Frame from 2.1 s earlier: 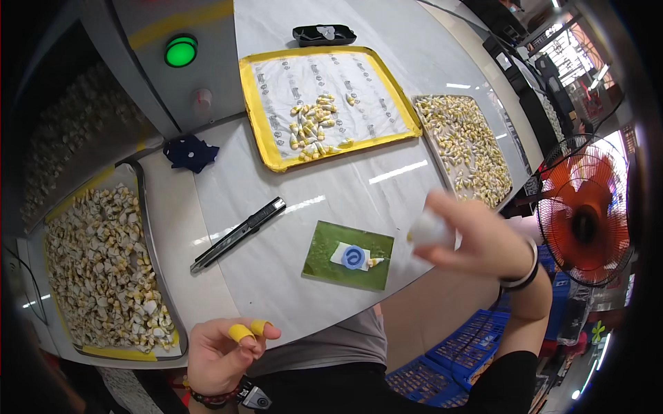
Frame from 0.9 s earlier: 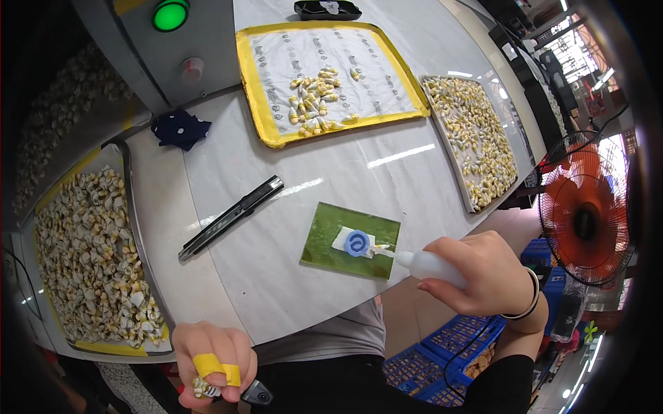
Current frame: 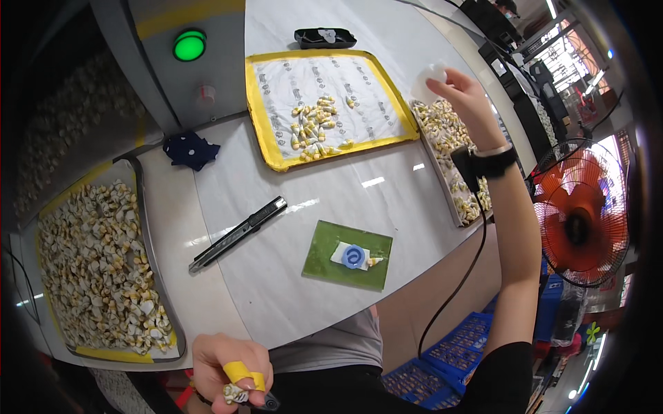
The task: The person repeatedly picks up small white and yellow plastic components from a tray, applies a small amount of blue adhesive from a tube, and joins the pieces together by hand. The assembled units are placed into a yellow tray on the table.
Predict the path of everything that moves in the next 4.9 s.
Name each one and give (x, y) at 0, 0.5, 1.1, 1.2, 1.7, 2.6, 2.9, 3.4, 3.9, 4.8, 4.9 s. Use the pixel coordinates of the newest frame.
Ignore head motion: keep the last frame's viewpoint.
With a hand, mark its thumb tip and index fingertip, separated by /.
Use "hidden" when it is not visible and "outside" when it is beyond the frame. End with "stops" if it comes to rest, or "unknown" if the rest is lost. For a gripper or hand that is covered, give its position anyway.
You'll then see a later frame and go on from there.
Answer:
translucent glue bottle: (430, 83) (402, 75) stops
white and yellow figurine body: (235, 394) (240, 392) (268, 386) (269, 379) (300, 354) (334, 363) (336, 366) (296, 354) (309, 337) (290, 342) (292, 343)
small white and yellow figurine limb: (350, 103) (350, 103) (354, 100) (348, 118) hidden hidden hidden (291, 349) (308, 323) (291, 326) (295, 326)
small white and yellow figurine limb: hidden hidden hidden hidden hidden hidden hidden hidden hidden (367, 261) (367, 275)
left hand: outside/(248, 385) (247, 409)/(257, 378) (251, 403)/(276, 369) (252, 397)/(279, 363) (270, 355)/(313, 344) (319, 351)/(339, 358) (322, 354)/(342, 361) (270, 359)/(309, 337) (275, 334)/(323, 325) (255, 337)/(306, 332) (259, 337)/(307, 332)
right hand: (430, 86)/(427, 79) (406, 82)/(415, 67) (355, 100)/(353, 94) (361, 117)/(359, 113) (385, 266)/(370, 255) (353, 345)/(347, 338) (351, 349)/(349, 340) (496, 184)/(502, 168) (461, 178)/(463, 173) (382, 263)/(378, 257) (381, 263)/(371, 258)

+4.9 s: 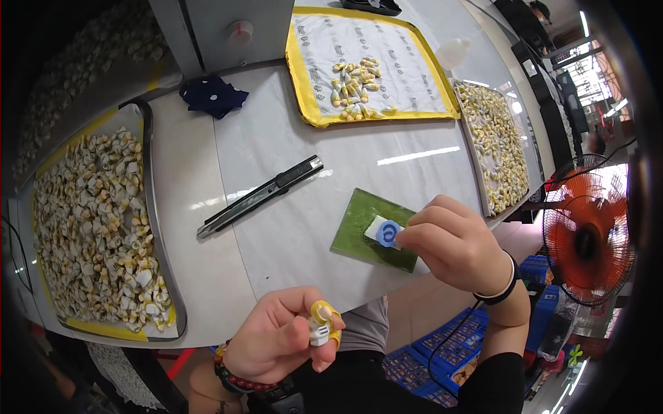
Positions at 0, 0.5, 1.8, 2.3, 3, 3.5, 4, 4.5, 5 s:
white and yellow figurine body: (319, 332) (343, 367) (362, 369) (367, 382) (375, 387) (346, 373) (345, 352) (353, 355) (358, 354)
small white and yellow figurine limb: (324, 313) (367, 374) (378, 374) (385, 390) (390, 390) (355, 388) (347, 342) hidden hidden
small white and yellow figurine limb: (405, 257) (404, 341) (368, 357) (383, 377) (374, 375) (368, 373) (363, 349) (376, 353) (379, 353)
left hand: (282, 325)/(334, 318) (361, 376)/(350, 343) (348, 355)/(348, 354) (347, 374)/(354, 370) (352, 380)/(357, 381) (350, 402)/(358, 358) (305, 362)/(352, 338) (327, 348)/(355, 351) (344, 344)/(353, 351)
right hand: (416, 245)/(409, 238) (411, 338)/(422, 331) (370, 354)/(393, 353) (396, 368)/(396, 365) (414, 380)/(409, 380) (412, 345)/(425, 350) (398, 329)/(404, 318) (373, 334)/(379, 331) (377, 334)/(386, 328)

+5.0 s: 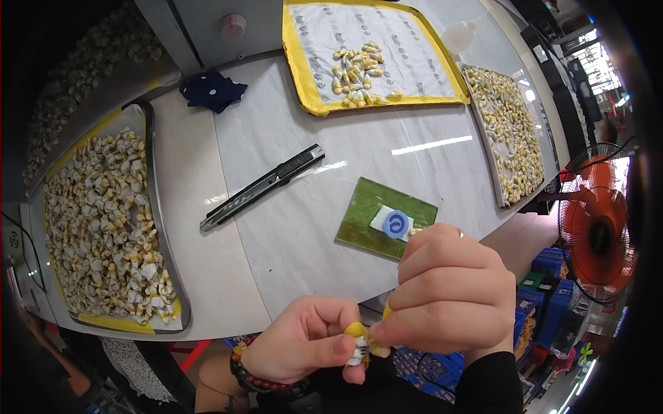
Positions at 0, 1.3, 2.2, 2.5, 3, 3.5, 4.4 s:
white and yellow figurine body: (358, 351) (388, 368) (384, 368) (383, 366) (380, 361) (378, 357) hidden
small white and yellow figurine limb: (380, 351) (404, 375) (404, 370) (403, 369) (402, 363) (401, 357) hidden
left hand: (342, 340)/(355, 347) (368, 364)/(366, 374) (371, 360)/(367, 369) (373, 356)/(368, 368) (374, 349)/(371, 365) (372, 342)/(371, 363) (101, 286)/(82, 265)
right hand: (378, 331)/(386, 326) (407, 350)/(407, 344) (401, 351)/(404, 344) (394, 350)/(401, 341) (392, 344)/(399, 334) (395, 338)/(403, 325) (432, 323)/(448, 309)

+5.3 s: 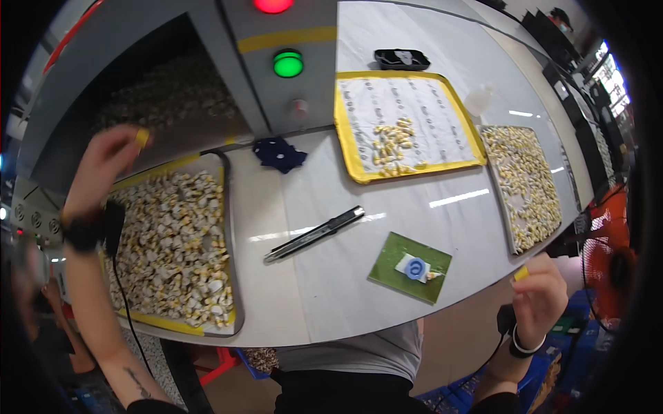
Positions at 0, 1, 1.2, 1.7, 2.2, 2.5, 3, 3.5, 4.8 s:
white and yellow figurine body: hidden (353, 342) (357, 344) (361, 345) (384, 355) (384, 355) (389, 360) (387, 357) (349, 348)
small white and yellow figurine limb: hidden (426, 275) (430, 273) (415, 306) (391, 349) (390, 347) (395, 350) (399, 354) (360, 356)
left hand: (137, 153)/(140, 152) (336, 344)/(364, 320) (334, 341)/(375, 331) (345, 345)/(374, 335) (366, 345)/(390, 354) (370, 345)/(387, 358) (378, 349)/(391, 357) (380, 370)/(390, 345) (342, 362)/(354, 331)
right hand: (510, 291)/(516, 284) (449, 273)/(440, 270) (451, 277)/(438, 266) (440, 282)/(433, 272) (410, 355)/(402, 342) (408, 357)/(394, 342) (404, 360)/(394, 346) (411, 357)/(405, 349) (444, 282)/(438, 272)

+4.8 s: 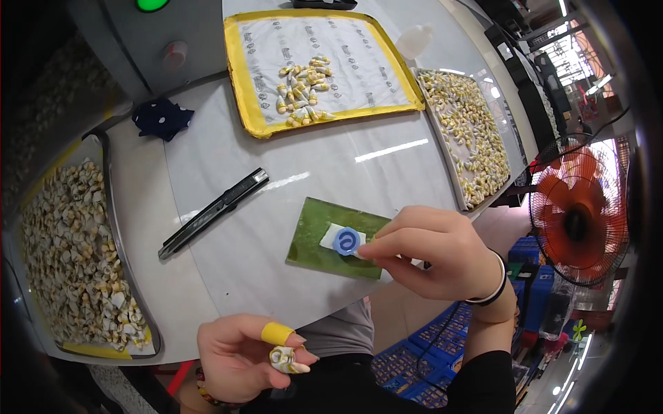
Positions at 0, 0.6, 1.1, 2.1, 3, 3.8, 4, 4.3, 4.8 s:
white and yellow figurine body: (283, 359) (289, 369) (313, 371) (331, 381) (311, 361) (36, 142) hidden hidden hidden
small white and yellow figurine limb: (299, 367) (310, 378) (336, 377) (350, 387) (294, 364) hidden hidden hidden hidden
small white and yellow figurine limb: (356, 254) (349, 303) (341, 352) (334, 372) (309, 375) hidden hidden hidden hidden
left hand: (277, 381)/(285, 334) (294, 391)/(290, 345) (325, 381)/(315, 347) (327, 381)/(315, 372) (318, 376)/(297, 339) (47, 155)/(42, 128) (65, 105)/(58, 92) (54, 116)/(56, 99) (291, 401)/(304, 390)
right hand: (390, 256)/(381, 246) (383, 259)/(369, 247) (361, 338)/(358, 336) (340, 366)/(352, 369) (346, 359)/(335, 355) (382, 332)/(376, 331) (406, 328)/(402, 324) (438, 286)/(436, 277) (340, 96)/(334, 86)

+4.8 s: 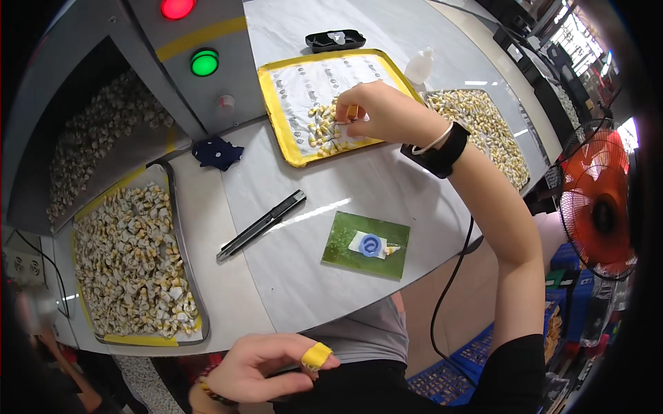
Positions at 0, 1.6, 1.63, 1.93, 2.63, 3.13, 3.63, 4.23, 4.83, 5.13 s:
white and yellow figurine body: hidden (334, 344) (334, 344) (341, 351) (319, 342) (305, 335) (311, 324) (302, 337) (333, 355) (337, 357)
small white and yellow figurine limb: (343, 125) (339, 336) (338, 337) (329, 337) (312, 336) (302, 336) (312, 309) (309, 341) (352, 358) (353, 362)
small white and yellow figurine limb: hidden hidden hidden hidden hidden (473, 164) hidden hidden (343, 340) (337, 345)
left hand: (311, 383)/(323, 372) (310, 336)/(341, 339) (311, 336)/(341, 341) (324, 342)/(347, 350) (320, 348)/(346, 337) (290, 345)/(313, 320) (271, 320)/(334, 315) (290, 353)/(311, 320) (349, 365)/(336, 338) (349, 363)/(329, 343)
right hand: (352, 126)/(346, 118) (369, 341)/(351, 326) (366, 344)/(348, 328) (352, 336)/(345, 322) (357, 338)/(342, 326) (478, 172)/(476, 165) (472, 194)/(461, 182) (396, 266)/(381, 246) (362, 331)/(352, 329) (344, 345)/(352, 342)

